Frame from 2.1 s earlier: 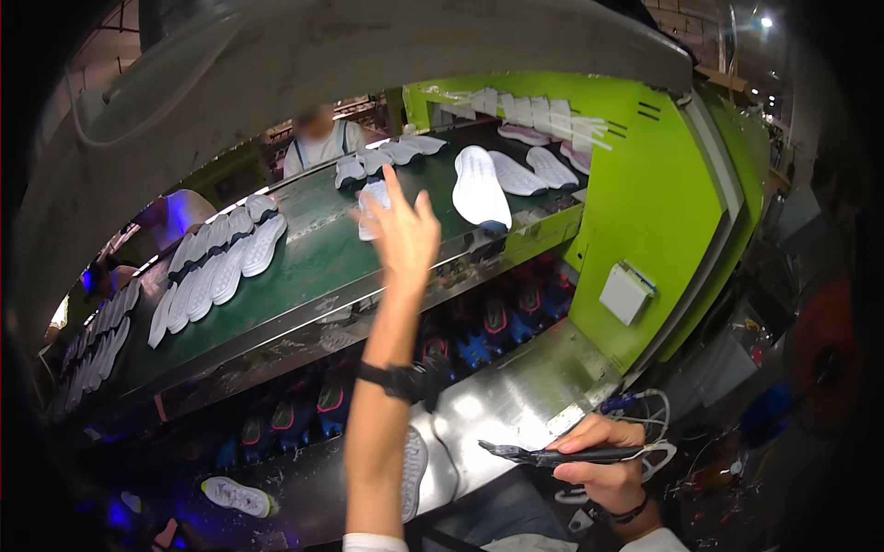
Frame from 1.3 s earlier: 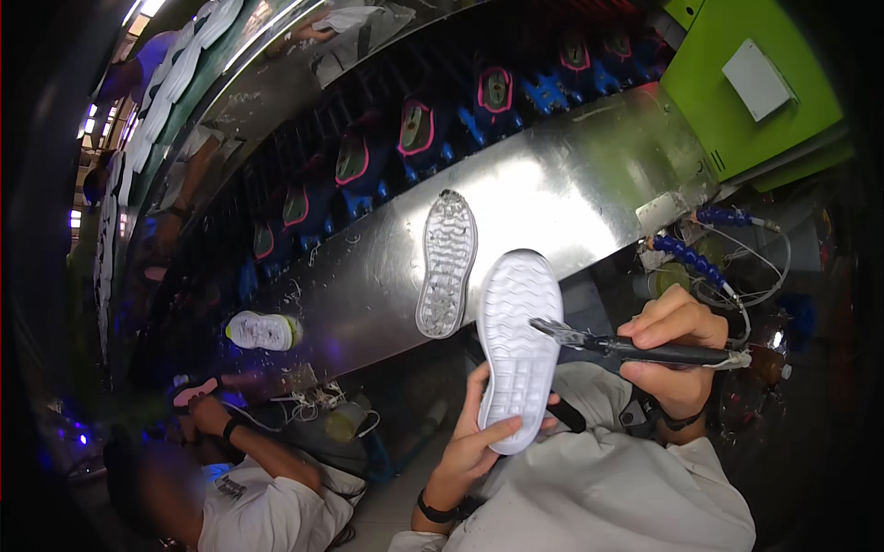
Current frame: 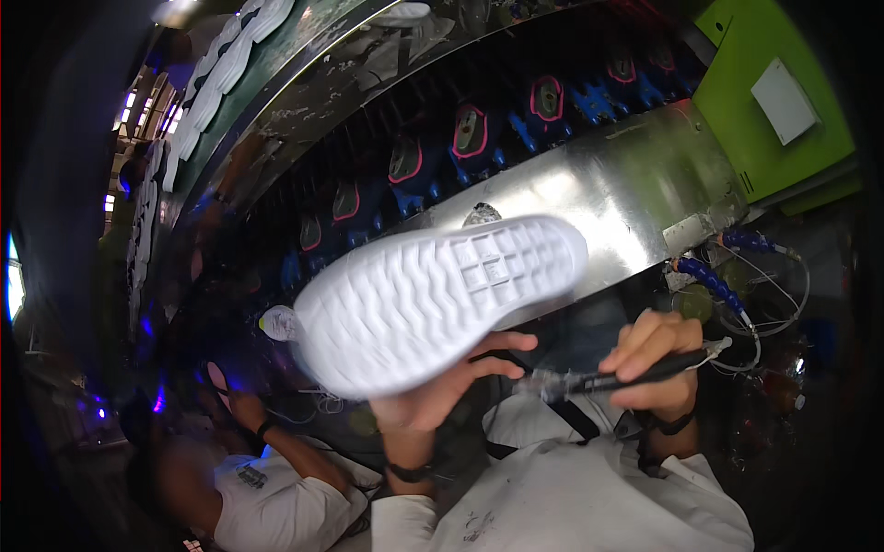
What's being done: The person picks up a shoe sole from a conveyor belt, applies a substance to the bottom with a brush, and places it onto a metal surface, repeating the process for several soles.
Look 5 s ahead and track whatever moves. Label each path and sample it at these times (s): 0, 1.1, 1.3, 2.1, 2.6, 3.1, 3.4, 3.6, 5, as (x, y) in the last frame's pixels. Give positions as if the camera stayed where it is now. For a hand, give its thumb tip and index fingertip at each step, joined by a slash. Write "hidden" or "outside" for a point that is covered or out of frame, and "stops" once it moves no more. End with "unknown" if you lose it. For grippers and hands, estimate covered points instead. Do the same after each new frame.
black glue brush with hose: (622, 377) (618, 426) (600, 428) (570, 435) (532, 445) (657, 361) (617, 355) (597, 345) (614, 374)
white shoe sole with navy toe: (435, 301) (583, 290) (605, 307) (541, 317) (563, 287) outside outside stops
white shoe sole with navy toe: (259, 2) (259, 2) (259, 2) (259, 2) (259, 2) (259, 2) (259, 2) (259, 2) (478, 344)
left hand: (393, 315)/(455, 268) (479, 285)/(565, 248) (486, 300)/(577, 266) (438, 347)/(532, 271) (414, 309)/(536, 227) outside (300, 28)/(293, 30) (400, 10)/(391, 6) (485, 365)/(498, 338)
right hand: (598, 407)/(609, 385) (601, 429)/(606, 411) (589, 427)/(587, 413) (558, 428)/(550, 423) (516, 459)/(506, 437) (656, 384)/(661, 355) (613, 361)/(612, 345) (598, 354)/(596, 337) (597, 388)/(610, 368)

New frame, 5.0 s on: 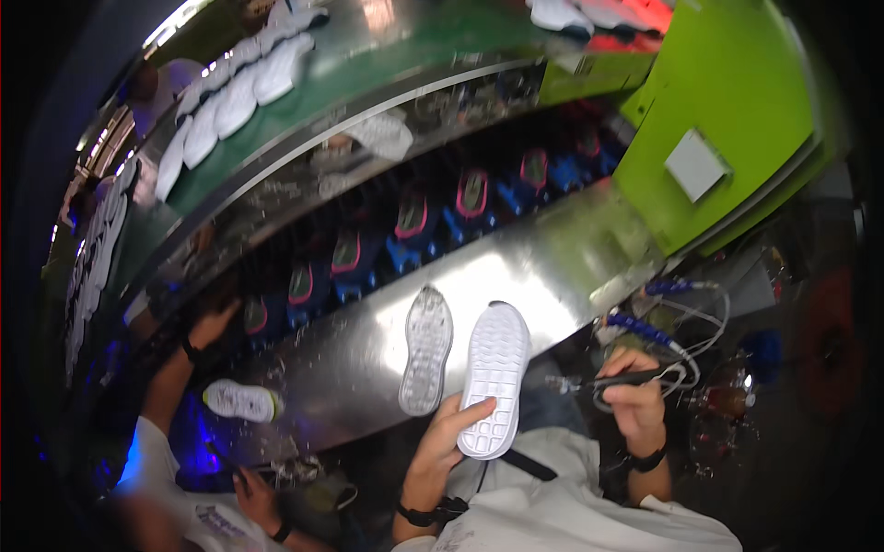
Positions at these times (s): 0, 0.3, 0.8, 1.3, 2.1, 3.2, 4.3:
black glue brush with hose: (615, 379) (538, 384) (515, 450) (535, 510) (454, 459) (480, 500) (562, 400)
white shoe sole with navy toe: (495, 379) (459, 417) (452, 389) (486, 372) (424, 418) (497, 380) (498, 20)
left hand: (495, 403)/(497, 381) (466, 456)/(471, 430) (435, 426)/(477, 391) (440, 398)/(472, 382) (380, 459)/(423, 415) (372, 411)/(461, 386) (398, 41)/(400, 38)
right hand: (603, 395)/(610, 376) (520, 395)/(526, 376) (506, 449)/(503, 433) (532, 517)/(518, 513) (451, 474)/(442, 454) (474, 505)/(469, 487) (560, 418)/(556, 394)

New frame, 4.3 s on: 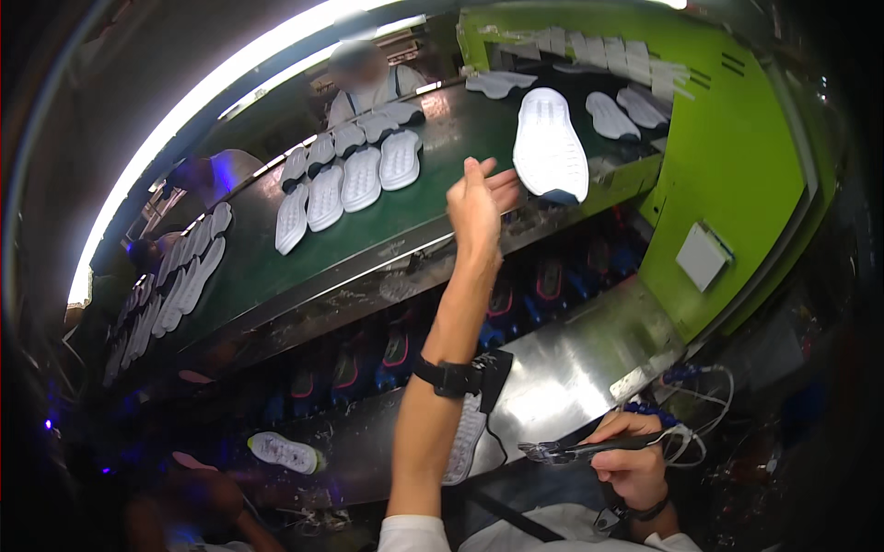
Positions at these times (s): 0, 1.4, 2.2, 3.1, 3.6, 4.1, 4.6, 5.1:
black glue brush with hose: (594, 447) (476, 509) (526, 517) (508, 472) (534, 498) (480, 551) (522, 451) (494, 535)
white shoe sole with navy toe: (401, 159) (438, 483) (416, 457) (458, 483) (503, 442) (532, 452) (476, 444) (437, 446)
left hand: (476, 164)/(475, 157) (422, 519)/(456, 495) (391, 480)/(431, 454) (428, 501)/(448, 484) (442, 441)/(493, 408) (416, 452)/(490, 418) (411, 455)/(468, 424) (370, 467)/(418, 433)
right hand: (591, 462)/(589, 443) (469, 519)/(463, 506) (523, 532)/(516, 517) (488, 496)/(483, 480) (520, 528)/(509, 512) outside/(475, 543) (508, 473)/(501, 463) (476, 535)/(465, 526)

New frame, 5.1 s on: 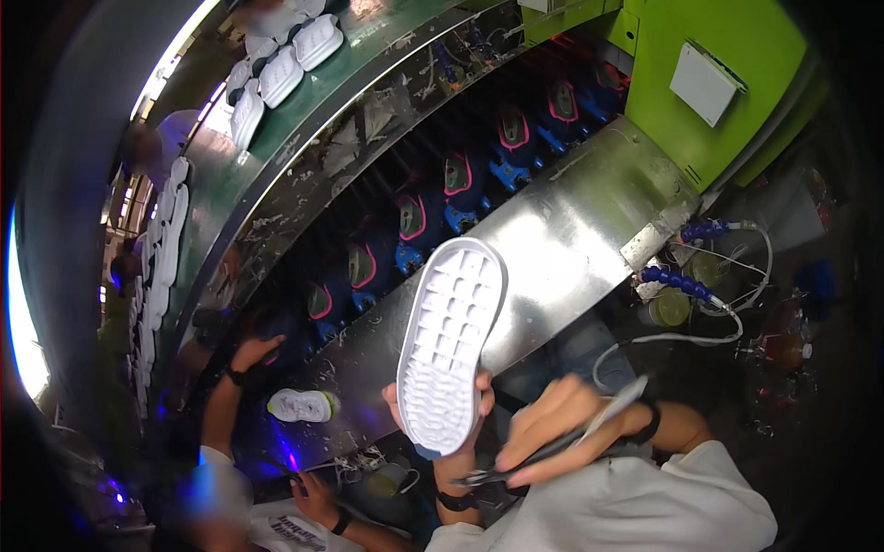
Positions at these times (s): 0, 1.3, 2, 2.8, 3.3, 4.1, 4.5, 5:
black glue brush with hose: (546, 453) (589, 277) (565, 300) (555, 310) (544, 347) (484, 444) (491, 501) (518, 427)
white shoe sole with navy toe: (449, 345) outside stops
white shoe sole with navy toe: (318, 41) (318, 41) (514, 315) (489, 397) (494, 403) (444, 398) (471, 370) (416, 414)
left hand: (379, 391)/(424, 333) (361, 40)/(320, 52) (530, 374)/(504, 358) (506, 432)/(504, 402) (459, 439)/(510, 408) (428, 446)/(464, 416) (418, 395)/(487, 371) (380, 438)/(432, 400)
right hand: (524, 456)/(507, 447) (586, 280)/(572, 271) (510, 349)/(528, 255) (565, 324)/(557, 295) (547, 357)/(546, 334) (481, 462)/(468, 443) (498, 500)/(481, 495) (510, 450)/(502, 427)

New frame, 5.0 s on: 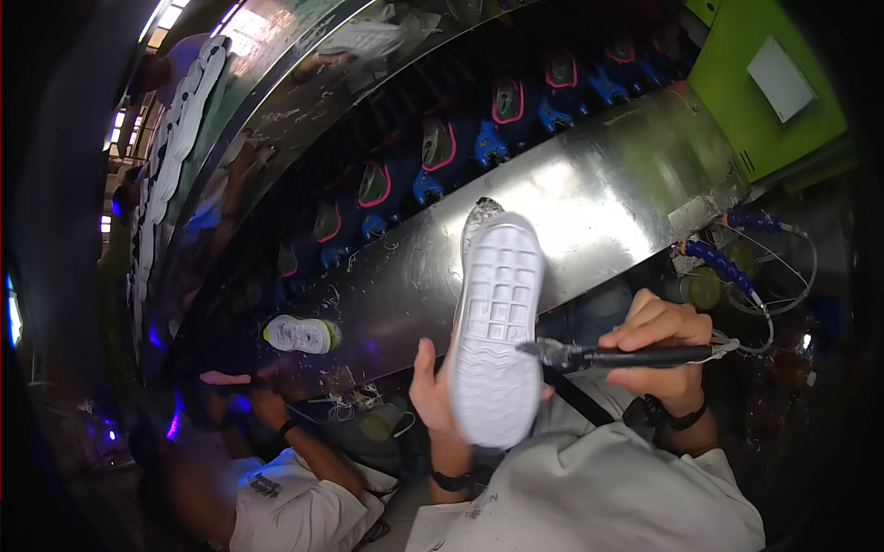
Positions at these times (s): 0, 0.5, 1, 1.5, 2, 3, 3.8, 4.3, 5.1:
black glue brush with hose: (622, 356) (550, 365) (605, 417) (542, 447) (628, 265) (690, 321) (520, 433) (513, 473) (507, 366)
white shoe sole with navy toe: (497, 328) (495, 339) (543, 297) (544, 309) (518, 288) hidden hidden hidden hidden
white shoe sole with navy toe: outside outside outside outside outside (482, 80) (483, 336) (543, 343) (467, 358)
left hand: (436, 355)/(501, 314) (436, 383)/(482, 327) (445, 315)/(519, 239) (422, 354)/(544, 277) (427, 303)/(487, 230) (539, 164)/(499, 117) (456, 377)/(512, 338) (470, 334)/(525, 339) (419, 395)/(451, 354)
right hand: (602, 382)/(611, 353) (524, 386)/(517, 363) (594, 433)/(580, 423) (530, 467)/(519, 444) (584, 308)/(579, 287) (683, 337)/(689, 310) (521, 432)/(513, 418) (527, 481)/(510, 477) (487, 390)/(477, 370)

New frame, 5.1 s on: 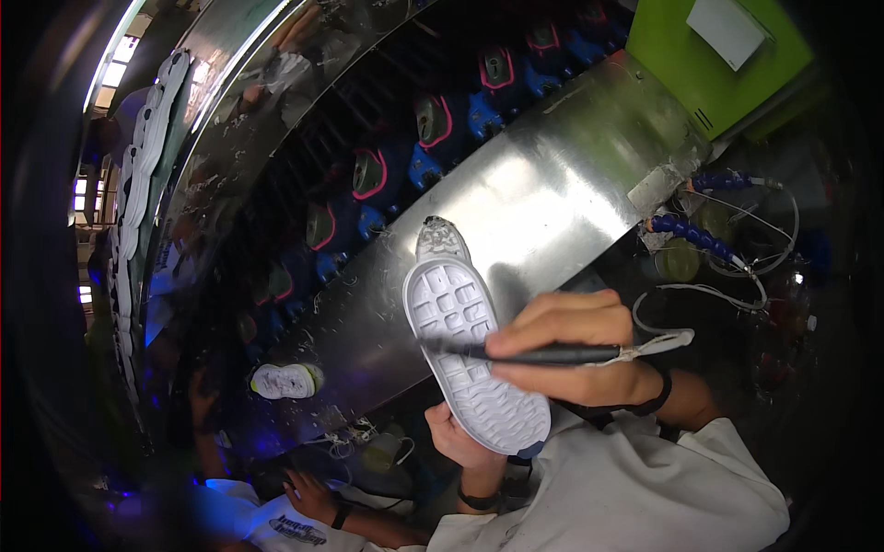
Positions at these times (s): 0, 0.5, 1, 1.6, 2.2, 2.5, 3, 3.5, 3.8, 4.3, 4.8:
black glue brush with hose: (525, 353) (598, 443) (541, 417) (629, 161) (686, 292) (655, 296) (448, 415) (489, 441) (520, 465) (548, 511) (461, 397)
white shoe sole with navy toe: (474, 356) (514, 320) (501, 278) (491, 233) hidden hidden hidden hidden hidden hidden hidden
white shoe sole with navy toe: hidden hidden hidden hidden outside (473, 308) (447, 400) (442, 391) (433, 370) (434, 353) (442, 411)
left hand: (429, 403)/(457, 355) (421, 323)/(483, 255) (380, 356)/(458, 279) (388, 322)/(445, 238) outside (530, 372)/(516, 315) (438, 442)/(483, 400) (434, 447)/(466, 415) (410, 413)/(488, 360) (386, 438)/(454, 379) (401, 445)/(418, 397)
right hand: (508, 384)/(494, 363) (594, 446)/(582, 441) (527, 433)/(512, 409) (594, 209)/(586, 172) (689, 308)/(689, 279) (648, 320)/(652, 286) (442, 423)/(423, 411) (485, 463)/(462, 444) (505, 474)/(489, 463) (547, 521)/(519, 527) (446, 422)/(428, 405)

